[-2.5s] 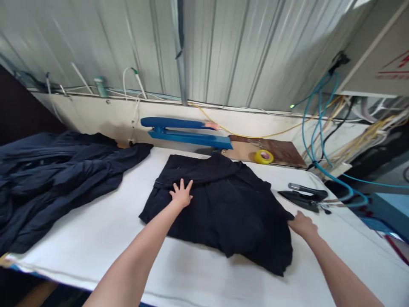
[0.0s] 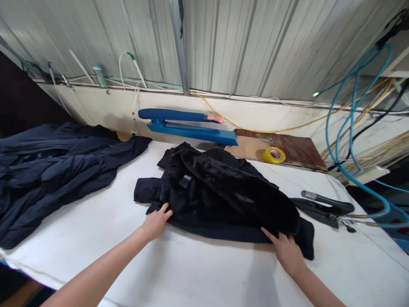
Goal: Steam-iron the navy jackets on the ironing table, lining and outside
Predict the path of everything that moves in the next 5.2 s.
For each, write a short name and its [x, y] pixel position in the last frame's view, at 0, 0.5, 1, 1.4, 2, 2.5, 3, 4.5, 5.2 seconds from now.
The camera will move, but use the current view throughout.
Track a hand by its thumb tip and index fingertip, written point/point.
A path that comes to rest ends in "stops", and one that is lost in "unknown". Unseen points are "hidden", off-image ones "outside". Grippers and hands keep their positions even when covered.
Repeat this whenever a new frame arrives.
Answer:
navy jacket with black plush lining: [220, 196] [221, 188] [213, 196] [220, 199] [224, 202] [222, 202] [224, 199] [236, 206] [233, 207]
black steam iron with blue hoses: [321, 210] [321, 210] [321, 210] [321, 210] [321, 210] [321, 210] [321, 210] [320, 256] [288, 250]
left hand: [164, 216]/[172, 211] [164, 199]/[173, 190] [211, 236]/[222, 225] [211, 243]/[227, 230] [270, 249]/[272, 237] [283, 249]/[284, 233] [298, 255]/[287, 232] [243, 241]/[245, 241] [198, 230]/[199, 220]
right hand: [280, 241]/[263, 226] [274, 228]/[260, 214] unknown

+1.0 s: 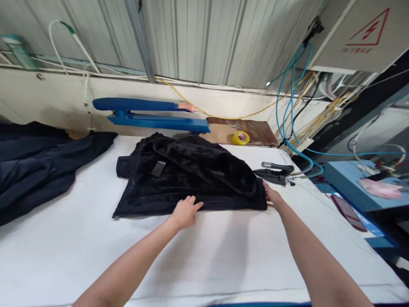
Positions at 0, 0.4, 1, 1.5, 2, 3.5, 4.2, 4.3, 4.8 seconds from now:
navy jacket with black plush lining: [192, 177] [199, 181] [202, 181] [201, 182] [202, 180] [213, 181] [210, 182] [210, 182] [202, 181]
black steam iron with blue hoses: [275, 174] [275, 174] [275, 174] [275, 174] [275, 174] [274, 205] [254, 207] [251, 206] [234, 207]
left hand: [194, 212]/[202, 202] [194, 218]/[207, 204] [241, 210]/[243, 201] [250, 207]/[251, 196] [261, 209]/[253, 195] [220, 210]/[223, 209] [181, 211]/[181, 202] [180, 212]/[179, 201] [167, 208]/[168, 197]

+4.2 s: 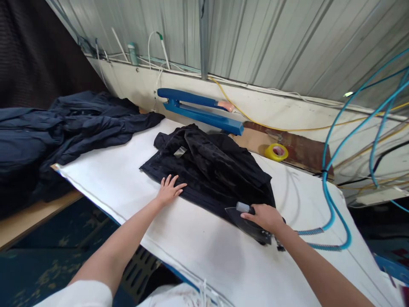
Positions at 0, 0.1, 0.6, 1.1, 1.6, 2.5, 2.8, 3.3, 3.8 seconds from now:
navy jacket with black plush lining: [211, 175] [211, 175] [204, 171] [195, 163] [191, 161] [188, 157] [192, 157] [197, 164] [202, 168]
black steam iron with blue hoses: [251, 223] [249, 221] [228, 211] [187, 192] [161, 179] [155, 175] [173, 185] [221, 209] [269, 243]
left hand: [182, 190]/[186, 184] [182, 190]/[185, 183] [174, 182]/[178, 175] [151, 165]/[155, 160] [147, 165]/[158, 159] [128, 149]/[136, 146] [145, 155]/[152, 153] [166, 164]/[173, 164] [213, 190]/[217, 190]
right hand: [242, 213]/[253, 214] [240, 210]/[251, 212] [219, 201]/[230, 203] [179, 184]/[193, 187] [154, 172]/[169, 175] [148, 167]/[164, 172] [167, 177]/[182, 181] [212, 199]/[227, 203] [257, 223]/[269, 230]

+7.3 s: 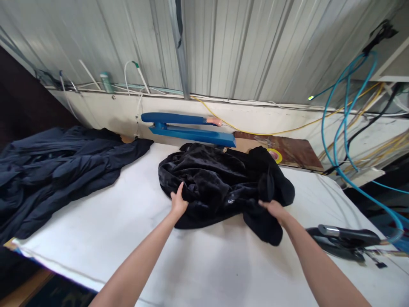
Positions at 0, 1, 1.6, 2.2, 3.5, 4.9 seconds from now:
navy jacket with black plush lining: [220, 188] [221, 205] [227, 203] [235, 210] [231, 203] [218, 199]
black steam iron with blue hoses: [342, 243] [342, 243] [342, 243] [351, 271] [267, 262] [211, 239]
left hand: [186, 200]/[176, 185] [205, 249]/[222, 243] [240, 249]/[239, 227] [257, 264]/[259, 243] [175, 216]/[177, 214] [168, 214]/[169, 206]

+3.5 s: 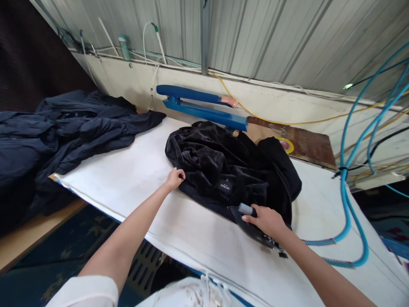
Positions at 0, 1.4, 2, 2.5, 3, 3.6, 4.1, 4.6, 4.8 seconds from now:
navy jacket with black plush lining: [233, 175] [221, 169] [219, 167] [215, 164] [206, 157] stops
black steam iron with blue hoses: [256, 226] [210, 200] [200, 197] [192, 188] [181, 179] [179, 177] [188, 188] [181, 179] [192, 192]
left hand: [181, 181]/[183, 179] [175, 178]/[177, 172] [176, 172]/[184, 162] [178, 165]/[183, 159] [167, 146]/[175, 146] [152, 146]/[158, 145] [155, 151]/[162, 150] [157, 153]/[163, 152] [159, 157]/[165, 156]
right hand: [243, 215]/[250, 210] [201, 190]/[211, 191] [193, 185]/[205, 188] [186, 178]/[198, 182] [177, 168]/[189, 170] [172, 165]/[184, 167] [183, 175]/[194, 179] [176, 167]/[188, 170] [187, 178]/[198, 183]

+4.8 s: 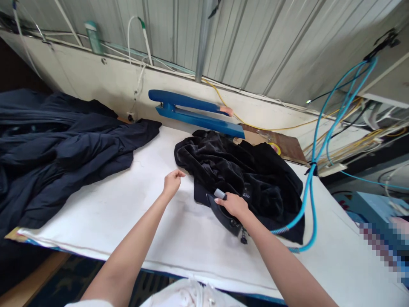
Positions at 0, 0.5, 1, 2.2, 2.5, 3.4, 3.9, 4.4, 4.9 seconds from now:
navy jacket with black plush lining: [243, 179] [242, 181] [240, 181] [249, 183] [254, 183] [246, 182] [257, 184] [257, 185] [253, 186]
black steam iron with blue hoses: [227, 213] [247, 226] [233, 216] [259, 222] [261, 227] [228, 217] [279, 232] [297, 244] [333, 244]
left hand: [178, 178]/[184, 176] [196, 188]/[196, 183] [194, 193]/[199, 183] [195, 195]/[197, 186] [202, 197]/[205, 192] [196, 190]/[199, 180] [204, 195]/[210, 193] [241, 216]/[242, 211] [280, 234]/[283, 231]
right hand: [216, 199]/[224, 200] [237, 214]/[243, 213] [223, 204]/[231, 202] [246, 209]/[251, 207] [249, 216]/[253, 212] [218, 212]/[224, 207] [268, 224]/[270, 219] [287, 235]/[285, 229] [319, 230]/[319, 229]

